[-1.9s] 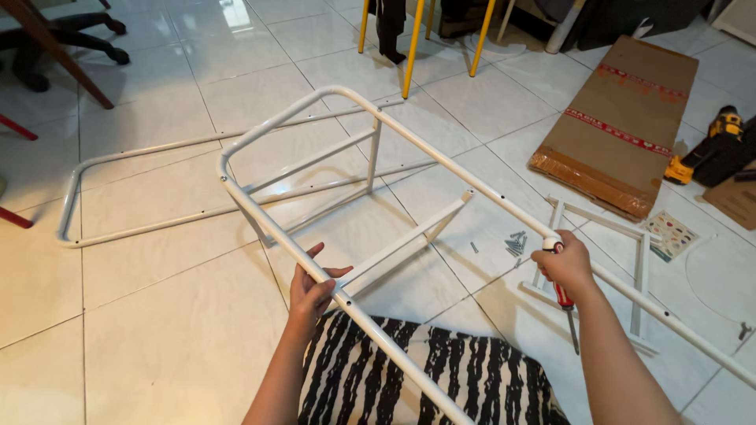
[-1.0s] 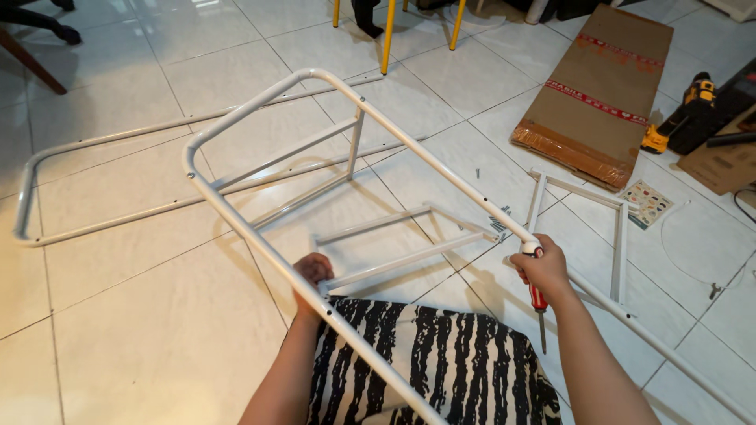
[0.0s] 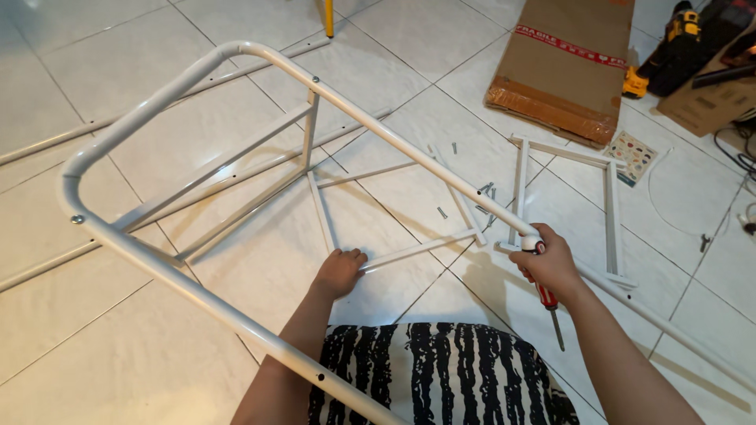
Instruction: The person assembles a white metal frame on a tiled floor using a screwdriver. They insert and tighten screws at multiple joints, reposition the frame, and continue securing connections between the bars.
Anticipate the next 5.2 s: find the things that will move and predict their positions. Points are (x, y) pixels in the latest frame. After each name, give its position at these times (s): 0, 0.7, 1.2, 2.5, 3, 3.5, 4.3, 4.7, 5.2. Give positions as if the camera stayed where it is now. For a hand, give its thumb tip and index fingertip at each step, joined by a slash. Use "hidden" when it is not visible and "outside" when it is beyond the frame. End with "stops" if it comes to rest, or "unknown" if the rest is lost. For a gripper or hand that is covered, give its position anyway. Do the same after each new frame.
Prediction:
white U-shaped tube frame with attached crosspiece: (446, 175) (441, 178) (437, 176) (456, 150) (461, 218) (447, 260) (448, 292) stops
white rectangular metal crosspiece: (395, 213) (391, 215) (397, 226) (397, 226) (397, 226) (397, 226) (393, 224) (394, 219) (409, 203)
red and white screwdriver: (546, 294) (546, 295) (544, 297) (624, 189) (616, 243) (597, 281) (589, 345) (582, 337) (642, 367)
left hand: (361, 273)/(362, 263) (347, 279)/(354, 270) (126, 333)/(126, 327) (382, 145)/(373, 146) (390, 205)/(386, 209) (394, 267)/(380, 264) (337, 285)/(328, 281) (350, 277)/(337, 273) (396, 224)/(404, 205)
right hand: (513, 256)/(521, 233) (511, 258)/(520, 234) (510, 258)/(519, 232) (590, 200)/(623, 151) (583, 251)/(607, 214) (561, 274)/(578, 244) (559, 331)/(562, 316) (551, 316)/(557, 308) (600, 339)/(607, 327)

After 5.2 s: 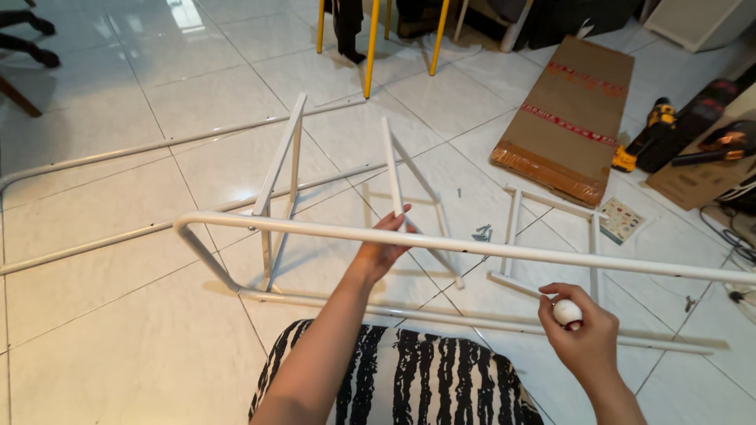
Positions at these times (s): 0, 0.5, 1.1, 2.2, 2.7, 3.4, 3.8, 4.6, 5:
white U-shaped tube frame with attached crosspiece: (437, 243) (437, 243) (437, 243) (462, 255) (481, 272) (483, 268) (473, 259) (460, 259) (458, 259)
white rectangular metal crosspiece: (413, 213) (437, 205) (446, 207) (461, 204) (457, 224) (455, 217) (457, 220) (451, 214) (449, 211)
red and white screwdriver: (569, 318) (487, 226) (463, 221) (484, 232) (573, 324) (496, 340) (502, 366) (484, 317) (491, 301)
small silver screw: hidden hidden hidden hidden (543, 296) (514, 296) (515, 320) (481, 274) (477, 269)
left hand: (401, 217)/(409, 208) (435, 214)/(448, 209) (424, 261)/(429, 269) (451, 268)/(484, 211) (456, 285)/(453, 265) (470, 283)/(463, 262) (462, 268)/(446, 249) (473, 248)/(461, 247) (476, 251)/(472, 247)
right hand: (541, 298)/(546, 289) (485, 230)/(465, 212) (463, 231)/(444, 218) (486, 240)/(476, 227) (550, 283)/(562, 286) (520, 308)/(527, 310) (529, 327)/(542, 330) (486, 283)/(497, 290) (482, 268)/(494, 277)

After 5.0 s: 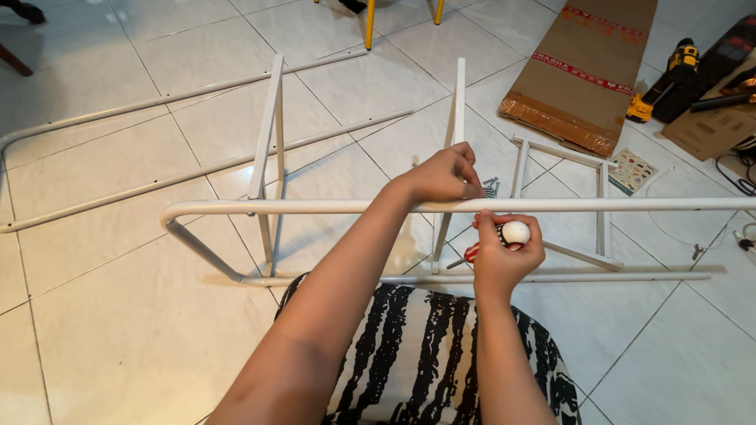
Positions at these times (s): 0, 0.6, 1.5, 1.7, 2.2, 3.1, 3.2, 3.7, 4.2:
red and white screwdriver: (494, 244) (507, 248) (511, 248) (511, 249) (504, 252) (515, 236) (521, 232) (514, 233) (514, 233)
left hand: (480, 197)/(476, 194) (482, 198)/(478, 193) (482, 200)/(477, 196) (482, 200)/(476, 195) (481, 200)/(475, 195) (476, 195)/(480, 194) (470, 186)/(483, 194) (478, 177)/(493, 168) (484, 183)/(479, 186)
right hand: (486, 212)/(498, 221) (489, 221)/(499, 229) (489, 222)/(498, 233) (490, 223)/(499, 234) (484, 226)/(493, 235) (482, 218)/(503, 215) (486, 219)/(509, 196) (475, 227)/(492, 209) (476, 226)/(492, 211)

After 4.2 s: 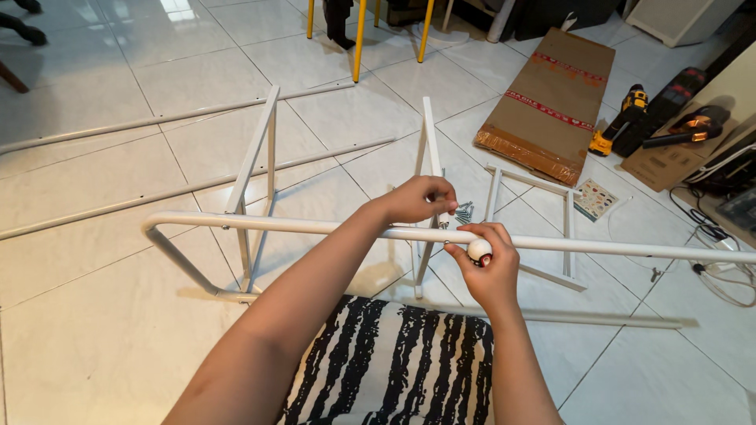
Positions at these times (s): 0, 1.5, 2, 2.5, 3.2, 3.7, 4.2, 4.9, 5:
white U-shaped tube frame with attached crosspiece: (428, 234) (452, 220) (454, 222) (447, 222) (450, 222) (450, 219) stops
red and white screwdriver: (481, 251) (495, 368) (485, 340) (484, 316) (488, 313) (494, 311) (502, 300) (488, 307) (489, 302)
small silver screw: (446, 242) (457, 230) (460, 234) (454, 231) (457, 233) (457, 229) stops
left hand: (455, 206)/(451, 210) (444, 233)/(456, 212) (444, 236)/(457, 215) (439, 236)/(452, 215) (442, 234)/(453, 214) (441, 232)/(453, 212) (442, 229)/(453, 209) stops
right hand: (446, 245)/(461, 231) (515, 376)/(511, 364) (497, 347)/(483, 341) (484, 335)/(500, 325) (492, 331)/(508, 325) (494, 337)/(516, 326) (507, 337)/(528, 319) (509, 323)/(495, 317) (495, 331)/(508, 322)

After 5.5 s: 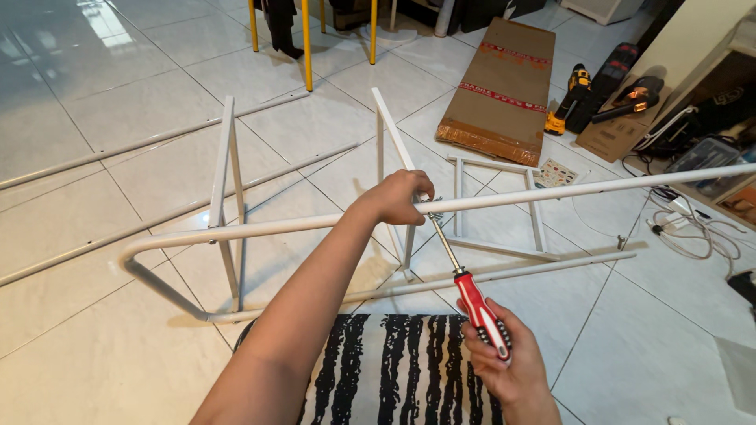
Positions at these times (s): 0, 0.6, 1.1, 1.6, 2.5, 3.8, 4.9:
right hand: (487, 304)/(466, 315) (474, 304)/(475, 308) (467, 313)/(485, 304) (469, 327)/(478, 305) (464, 312)/(479, 305) (486, 324)/(471, 309) (461, 324)/(485, 302)

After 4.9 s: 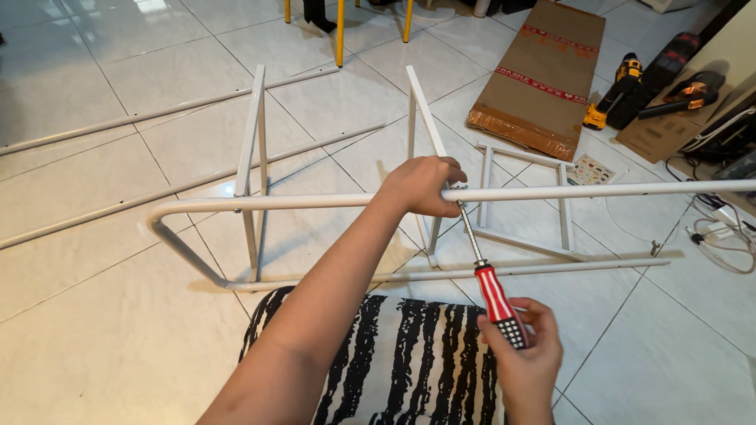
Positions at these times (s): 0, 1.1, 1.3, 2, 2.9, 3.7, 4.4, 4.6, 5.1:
left hand: (454, 211)/(458, 184) (446, 209)/(462, 185) (452, 218)/(458, 146) (446, 215)/(466, 154) (448, 210)/(453, 185) (449, 211)/(453, 185) (450, 210)/(462, 175) stops
right hand: (484, 318)/(511, 298) (478, 313)/(504, 301) (476, 313)/(500, 302) (473, 313)/(498, 301) (468, 323)/(498, 305) (483, 310)/(490, 300) (484, 316)/(496, 301) (498, 310)/(502, 297) (479, 318)/(506, 305)

